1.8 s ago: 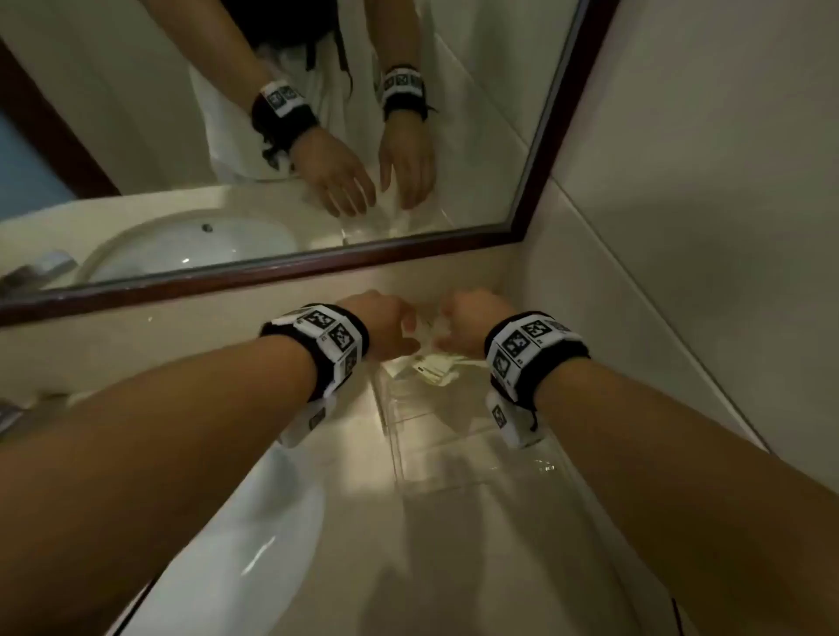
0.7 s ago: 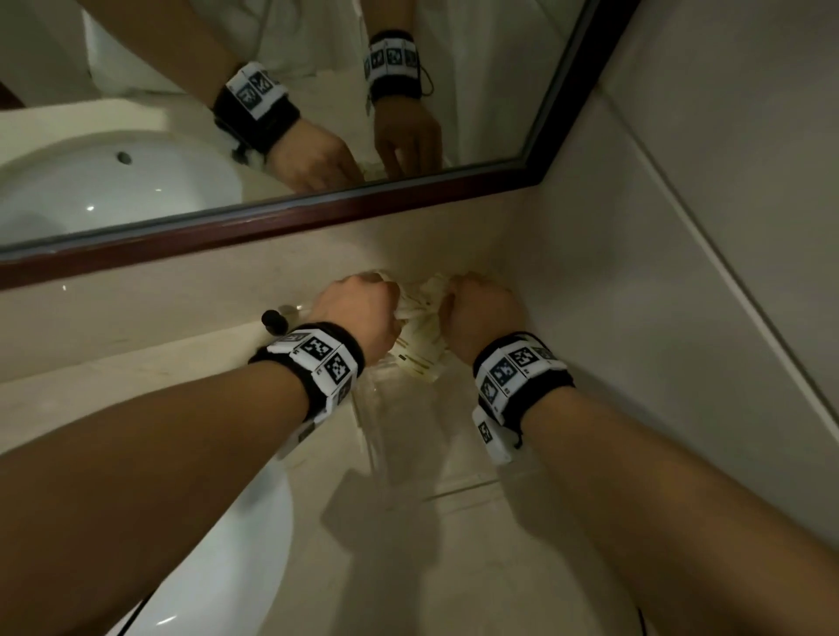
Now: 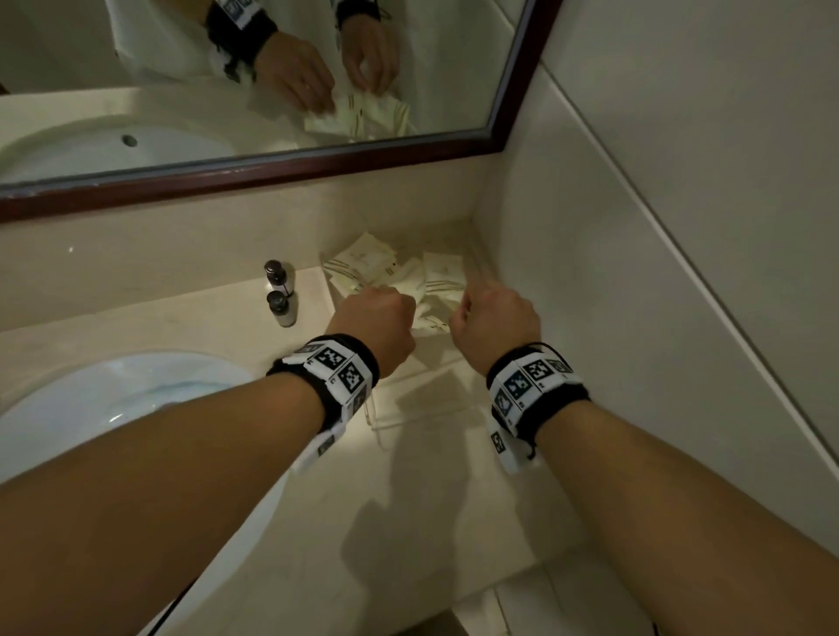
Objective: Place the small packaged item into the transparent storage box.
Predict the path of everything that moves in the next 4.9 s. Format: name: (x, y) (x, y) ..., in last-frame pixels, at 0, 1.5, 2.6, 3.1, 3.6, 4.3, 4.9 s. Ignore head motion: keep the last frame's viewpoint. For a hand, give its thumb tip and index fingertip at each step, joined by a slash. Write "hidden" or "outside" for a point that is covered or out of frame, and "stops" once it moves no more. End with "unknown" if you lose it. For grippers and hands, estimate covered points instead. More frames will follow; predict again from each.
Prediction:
small cream sachet with gold stripes: (425, 312) (407, 387) (404, 398) stops
small cream sachet with gold stripes: (446, 308) (453, 374) (456, 384) stops
small cream sachet with gold stripes: (405, 277) (405, 277) (405, 277) (417, 278) (416, 279) (428, 290) (425, 365)
small cream sachet with gold stripes: (443, 270) (443, 270) (443, 270) (441, 269) (442, 272) (472, 274) (474, 361)
left hand: (402, 326)/(402, 327) (418, 417)/(417, 401) (406, 302)/(399, 276) (410, 305)/(403, 285) (397, 306)/(398, 292) (391, 278)/(384, 278) (387, 358)/(388, 361)
right hand: (459, 303)/(470, 305) (436, 389)/(454, 397) (453, 294)/(449, 267) (450, 287)/(443, 276) (460, 297)/(445, 291) (504, 278)/(504, 287) (490, 351)/(500, 365)

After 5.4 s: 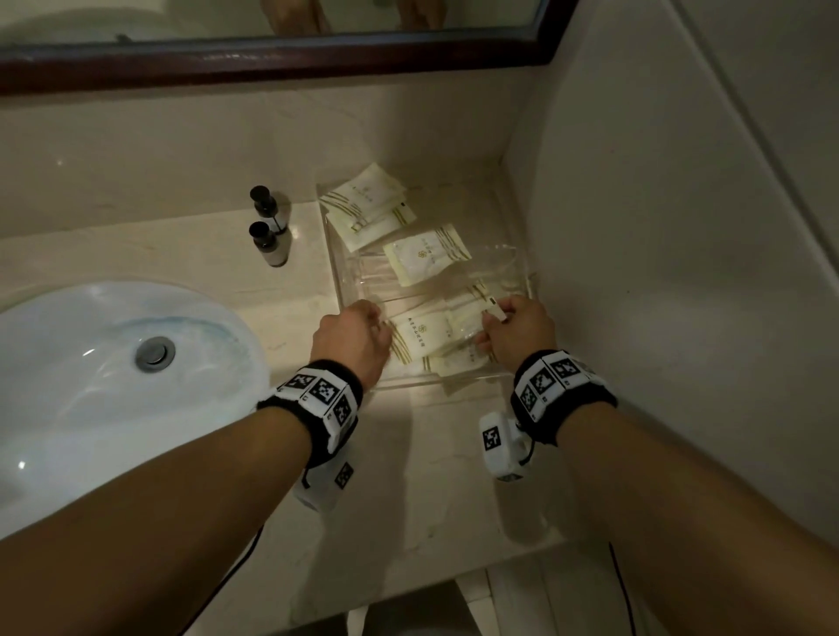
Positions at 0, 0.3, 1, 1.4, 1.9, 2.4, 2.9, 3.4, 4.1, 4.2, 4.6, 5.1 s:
small cream sachet with gold stripes: (419, 333) (423, 319) (398, 302) (405, 308) (413, 332) (413, 332) (413, 332) (413, 332) hidden hidden hidden hidden
small cream sachet with gold stripes: (472, 312) (470, 299) (464, 288) (462, 311) (462, 311) (462, 311) (462, 311) (462, 311) (462, 311) (462, 311) (462, 311) hidden
small cream sachet with gold stripes: (363, 193) (363, 193) (363, 193) (363, 193) (363, 193) (363, 193) (368, 191) (406, 256) (433, 337) (434, 341) (425, 345) (426, 381)
small cream sachet with gold stripes: (426, 253) (426, 253) (426, 253) (426, 253) (426, 253) (426, 253) (411, 251) (448, 272) (505, 386) (506, 389) (504, 383) hidden
left hand: (390, 325)/(377, 314) (424, 349)/(419, 323) (421, 355)/(405, 327) (418, 362)/(395, 315) (427, 327)/(407, 309) (359, 223)/(348, 194) (345, 200)/(343, 204) (374, 263)/(367, 263) (408, 346)/(402, 354) (405, 356)/(401, 362) (397, 378)/(394, 384) (399, 413)/(397, 410)
right hand: (491, 316)/(486, 314) (477, 327)/(487, 312) (463, 354)/(484, 306) (468, 378)/(486, 309) (474, 409)/(492, 340) (487, 299)/(499, 269) (440, 265)/(423, 255) (473, 285)/(474, 288) (527, 412)/(524, 414) (527, 415)/(525, 418) (521, 398)/(519, 404) (470, 315)/(474, 319)

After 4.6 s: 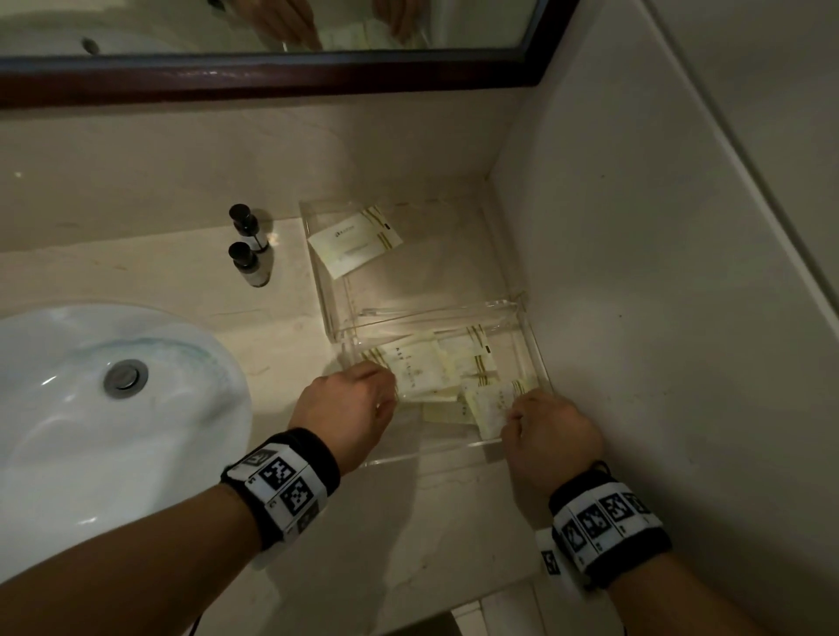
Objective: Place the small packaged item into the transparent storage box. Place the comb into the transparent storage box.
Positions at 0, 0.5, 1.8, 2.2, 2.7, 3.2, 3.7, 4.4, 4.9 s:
small cream sachet with gold stripes: (414, 367) (416, 404) (414, 408) (414, 408) (414, 408) hidden hidden hidden hidden
small cream sachet with gold stripes: (355, 241) (355, 241) (427, 300) (475, 348) hidden hidden hidden hidden hidden
left hand: (387, 404)/(384, 410) (389, 441)/(387, 437) (374, 352)/(366, 355) (378, 369)/(369, 373) (316, 373)/(307, 378) (1, 399)/(0, 406) outside outside outside
right hand: (513, 419)/(511, 425) (461, 337)/(465, 341) (440, 320)/(454, 318) (498, 373)/(497, 372) (441, 338)/(433, 334) (113, 343)/(112, 347) outside outside outside

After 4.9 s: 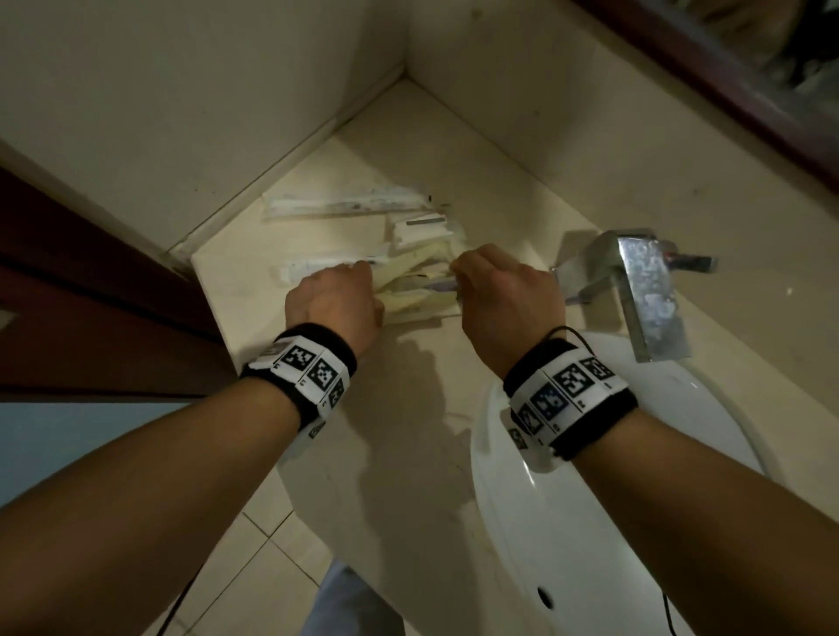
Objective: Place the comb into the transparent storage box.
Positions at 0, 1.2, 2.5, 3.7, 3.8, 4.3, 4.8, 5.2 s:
long cream packet with gold stripes: (409, 262) outside outside outside outside hidden hidden hidden
long cream packet with gold stripes: (426, 278) outside outside outside stops
left hand: (368, 293)/(362, 276) outside outside outside outside outside outside (573, 334)/(554, 328)
right hand: (470, 280)/(457, 274) outside outside outside outside outside outside (685, 348)/(696, 340)

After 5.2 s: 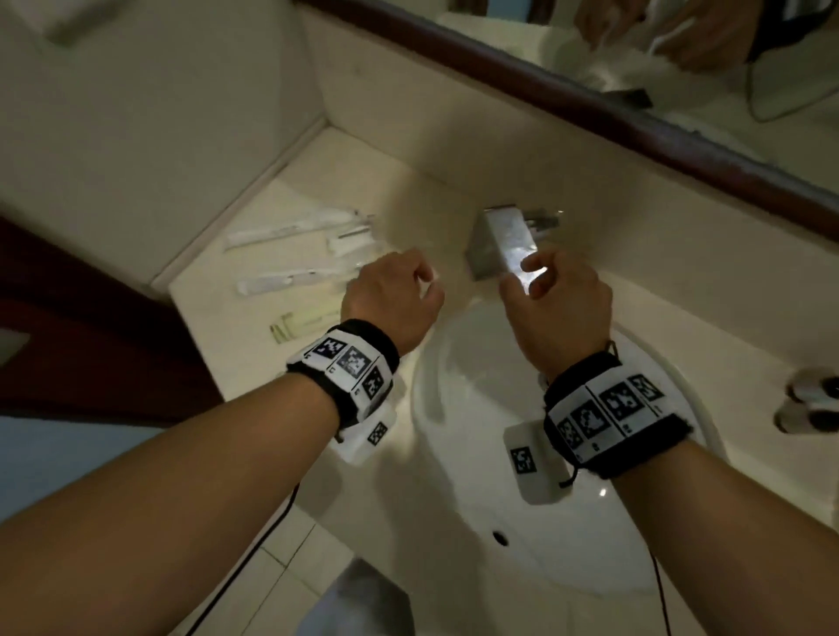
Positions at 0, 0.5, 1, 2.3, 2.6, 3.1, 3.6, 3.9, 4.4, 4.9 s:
long cream packet with gold stripes: (312, 320) (312, 320) (317, 300) (838, 392) outside (828, 589) (794, 577) stops
dark comb in clear wrapper: (382, 276) (382, 276) (366, 288) outside outside outside outside outside outside outside
left hand: (440, 281)/(430, 281) (327, 322)/(317, 299) (287, 296)/(285, 301) outside outside outside outside outside outside (803, 474)/(783, 451)
right hand: (511, 271)/(525, 265) (388, 272)/(401, 264) (375, 290)/(365, 264) outside outside outside outside outside outside outside

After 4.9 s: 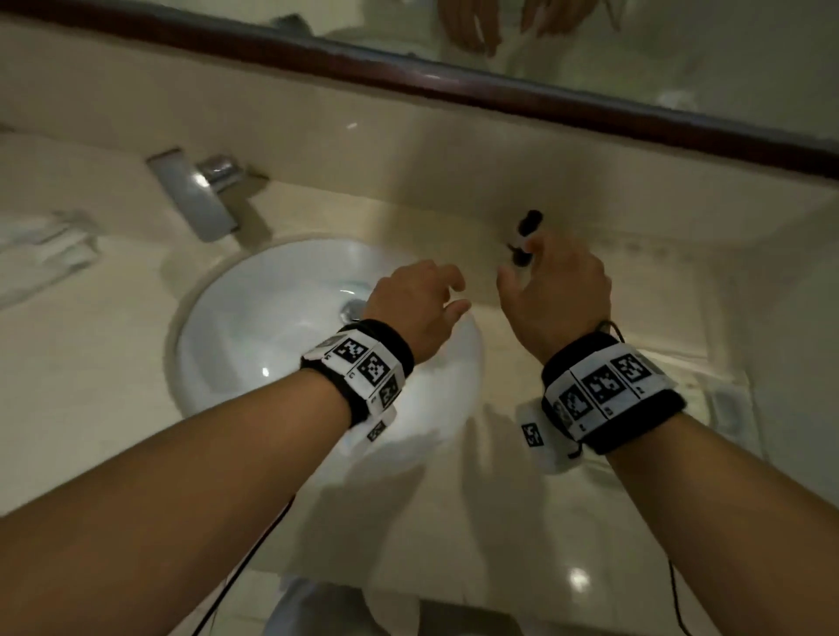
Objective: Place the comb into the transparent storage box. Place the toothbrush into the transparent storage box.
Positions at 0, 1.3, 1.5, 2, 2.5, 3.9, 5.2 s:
toothbrush in white wrapper: (39, 278) (39, 278) (46, 295) (36, 303) (40, 288) (590, 348) (643, 369)
small white packet: (63, 241) (63, 241) (59, 243) (64, 247) (78, 246) (709, 291) (686, 396)
left hand: (471, 298)/(464, 287) outside outside outside outside (562, 332)/(558, 330) (622, 369)/(623, 363)
right hand: (505, 265)/(523, 248) (69, 244)/(48, 226) (74, 242)/(50, 224) (68, 239)/(45, 223) (71, 235)/(66, 231) (725, 331)/(722, 322) (710, 411)/(707, 388)

